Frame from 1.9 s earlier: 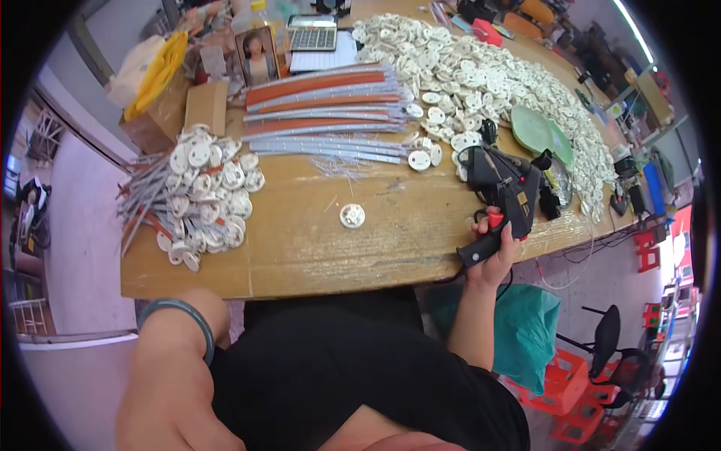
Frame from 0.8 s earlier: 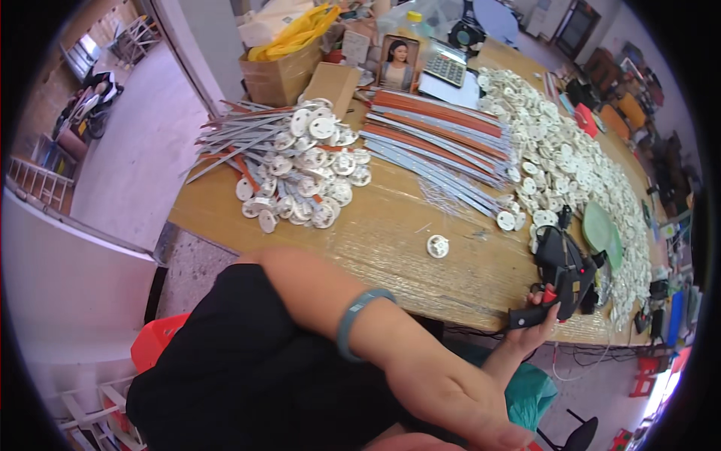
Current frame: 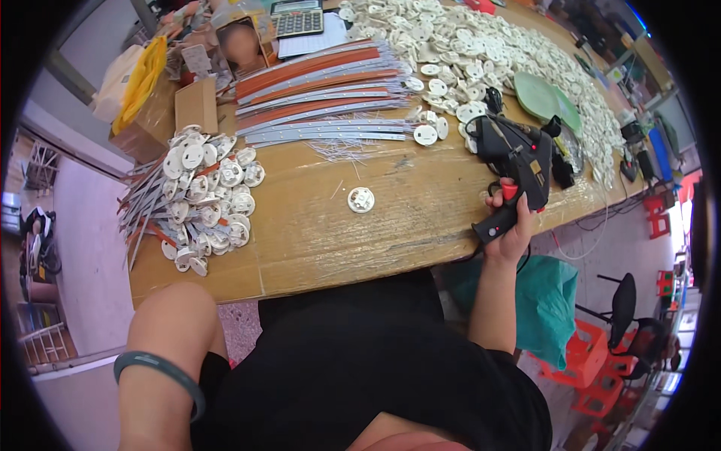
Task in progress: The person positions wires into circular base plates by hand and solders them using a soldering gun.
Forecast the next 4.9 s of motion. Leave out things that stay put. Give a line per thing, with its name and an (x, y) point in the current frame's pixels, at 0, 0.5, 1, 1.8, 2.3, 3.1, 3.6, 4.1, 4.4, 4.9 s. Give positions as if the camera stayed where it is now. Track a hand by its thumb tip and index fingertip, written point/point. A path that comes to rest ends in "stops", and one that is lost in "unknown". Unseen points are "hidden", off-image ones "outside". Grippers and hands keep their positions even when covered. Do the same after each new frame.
black soldering gun with red trigger: (533, 171) (533, 165) (533, 172) (499, 175) (495, 168) (497, 173) (499, 176) (496, 170) (494, 170) (502, 175)
white circular base plate: (360, 200) (360, 200) (363, 204) (364, 205) (349, 199) (350, 202) (349, 204) (345, 215) stops
right hand: (525, 197)/(516, 178) (529, 194)/(511, 175) (531, 199)/(510, 180) (491, 204)/(486, 181) (489, 201)/(484, 177) unknown

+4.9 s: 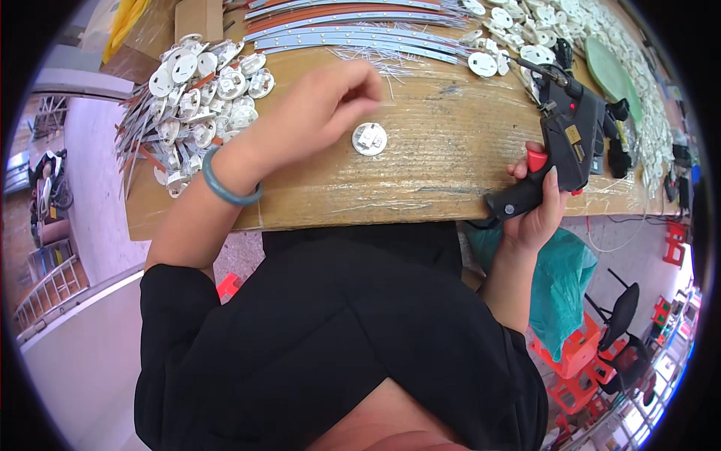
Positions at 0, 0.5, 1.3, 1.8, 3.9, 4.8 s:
black soldering gun with red trigger: (568, 140) (521, 154) (500, 166) (494, 165) hidden (487, 180)
white circular base plate: (370, 139) (376, 130) (365, 132) (375, 136) (386, 145) hidden
short thin white wire: (384, 104) (388, 127) (369, 123) (376, 136) (386, 140) hidden
left hand: (373, 111)/(372, 99) (376, 134)/(377, 127) (365, 127)/(360, 126) (371, 141)/(366, 137) (385, 143)/(379, 137) unknown
right hand: (553, 173)/(550, 142) (503, 197)/(502, 162) (482, 207)/(480, 178) (477, 206)/(479, 179) unknown

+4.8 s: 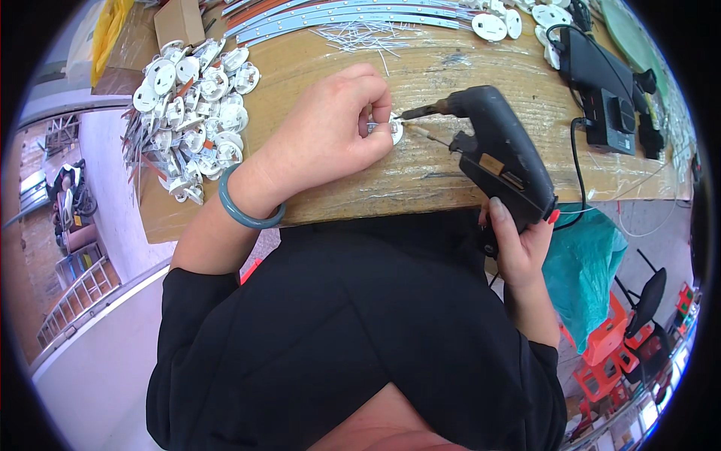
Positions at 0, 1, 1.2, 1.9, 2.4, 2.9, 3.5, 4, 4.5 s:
black soldering gun with red trigger: (505, 161) (527, 151) (588, 144) (611, 128) (614, 130) (610, 125) stops
white circular base plate: hidden (388, 127) (395, 138) (397, 150) (397, 150) (397, 150) (397, 150) (417, 147) (432, 140)
white circular base plate: (489, 27) (489, 27) (489, 27) (509, 22) (355, 89) (349, 94) (349, 107) (362, 114) (374, 122)
right hand: (485, 210)/(499, 174) (511, 193)/(514, 164) (569, 181)/(563, 152) (594, 164)/(588, 131) (601, 162)/(586, 129) (597, 158)/(585, 125) (594, 162)/(587, 128) stops

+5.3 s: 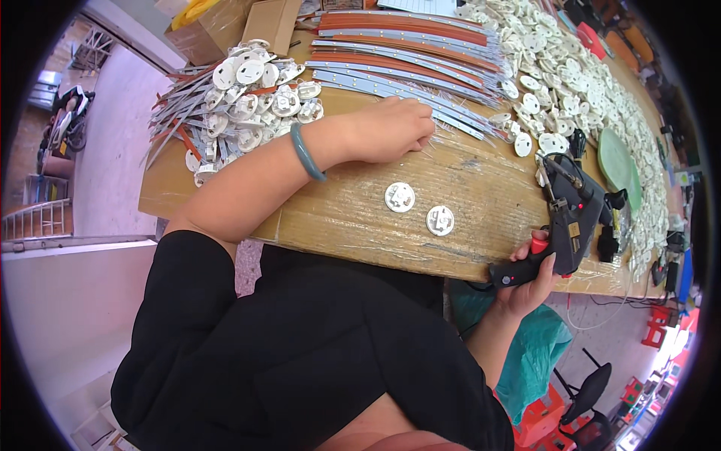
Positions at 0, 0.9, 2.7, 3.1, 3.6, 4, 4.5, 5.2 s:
black soldering gun with red trigger: (569, 230) (484, 210) (482, 244) (495, 244) (496, 244) (547, 239) (574, 245) (573, 247)
white circular base plate: (400, 197) (400, 197) (400, 197) (400, 197) (400, 197) (413, 204) (454, 215) (454, 215)
white circular base plate: (523, 144) (523, 144) (523, 144) (523, 144) (523, 144) (523, 144) (524, 146) (396, 182)
short thin white wire: (434, 138) (395, 177) (407, 195) (407, 193) (406, 193) hidden hidden hidden
left hand: (420, 149)/(418, 143) (385, 181)/(377, 176) (401, 195)/(396, 185) (401, 194)/(396, 185) (402, 194)/(397, 185) (413, 214)/(440, 190) (513, 155)/(529, 142) (403, 182)/(412, 169)
right hand: (552, 257)/(554, 232) (493, 244)/(461, 226) (462, 277)/(478, 256) (474, 278)/(482, 253) (479, 274)/(478, 253) (533, 268)/(528, 245) (561, 275)/(550, 245) (560, 274)/(551, 245)

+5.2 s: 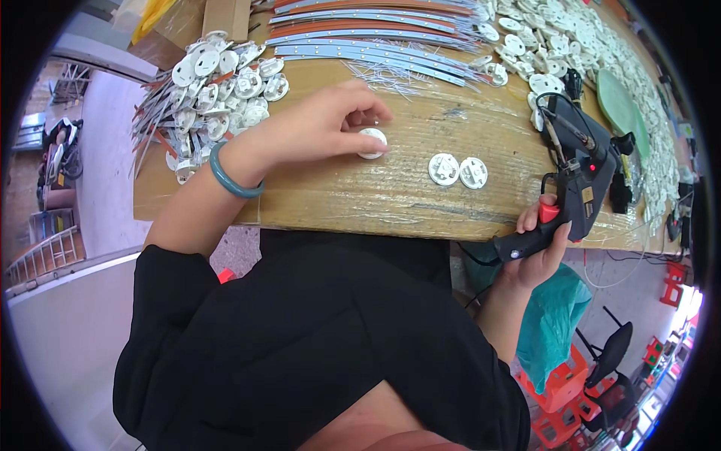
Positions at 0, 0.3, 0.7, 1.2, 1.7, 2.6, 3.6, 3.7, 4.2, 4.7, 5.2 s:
black soldering gun with red trigger: (581, 197) (580, 198) (577, 198) (575, 196) (573, 194) (477, 207) (471, 204) (471, 204) (485, 202) (486, 201) (576, 201)
white circular base plate: (372, 143) (369, 158) (376, 166) (376, 166) (376, 166) (376, 166) (376, 166) (376, 166) (376, 166) (376, 166) (399, 169)
short thin white wire: hidden hidden (392, 86) (393, 72) (387, 106) (379, 159) (377, 159) (378, 159) (376, 158) (375, 157) hidden
left hand: (378, 142)/(387, 127) (378, 172)/(371, 145) (387, 86)/(381, 77) (386, 71)/(383, 68) (374, 106)/(374, 98) (370, 162)/(362, 155) (368, 161)/(364, 153) (368, 159)/(365, 154) (368, 158)/(365, 153) (368, 159)/(363, 154) (400, 186)/(422, 152)
right hand: (570, 228)/(557, 195) (566, 228)/(555, 196) (563, 227)/(552, 196) (561, 225)/(552, 196) (558, 221)/(552, 194) (457, 244)/(476, 214) (450, 243)/(468, 216) (451, 242)/(467, 216) (459, 240)/(475, 213) (460, 240)/(471, 211) (556, 229)/(551, 202)

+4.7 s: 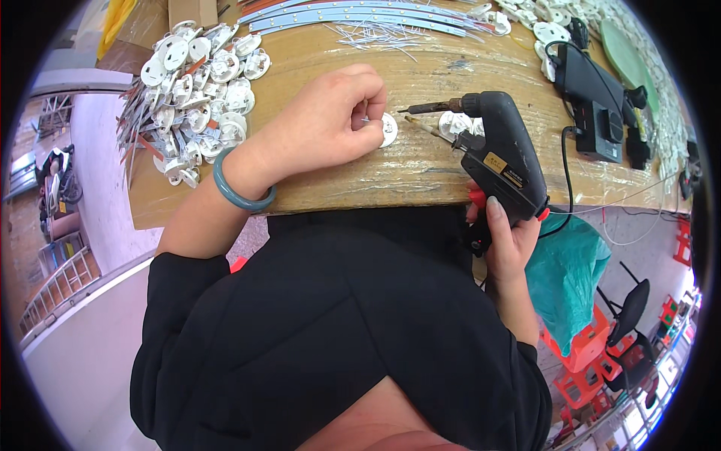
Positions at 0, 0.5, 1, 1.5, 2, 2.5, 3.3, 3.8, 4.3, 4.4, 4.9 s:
black soldering gun with red trigger: (507, 159) (602, 158) (605, 160) (607, 161) (607, 159) (605, 155) (541, 153) (513, 167) (502, 170) stops
white circular base plate: (381, 130) (408, 131) (462, 125) stops
white circular base plate: hidden hidden (490, 17) (392, 123) (385, 134) stops
short thin white wire: hidden hidden hidden hidden (397, 46) (406, 28) (364, 72) (384, 124) (387, 123) (388, 122) (390, 128)
left hand: (371, 123)/(366, 118) (412, 150)/(431, 110) (496, 29)/(495, 12) (403, 112)/(411, 108) (387, 47)/(386, 35) (398, 28)/(391, 27) (353, 76)/(350, 72) (374, 129)/(361, 127) (370, 128)/(363, 126) stops
right hand: (483, 203)/(492, 171) (584, 188)/(575, 158) (587, 191)/(586, 161) (588, 188)/(586, 156) (589, 185)/(588, 156) (590, 185)/(584, 156) (519, 198)/(523, 160) (490, 209)/(508, 172) (485, 211)/(502, 177) (482, 212)/(500, 177) (479, 215)/(493, 179)

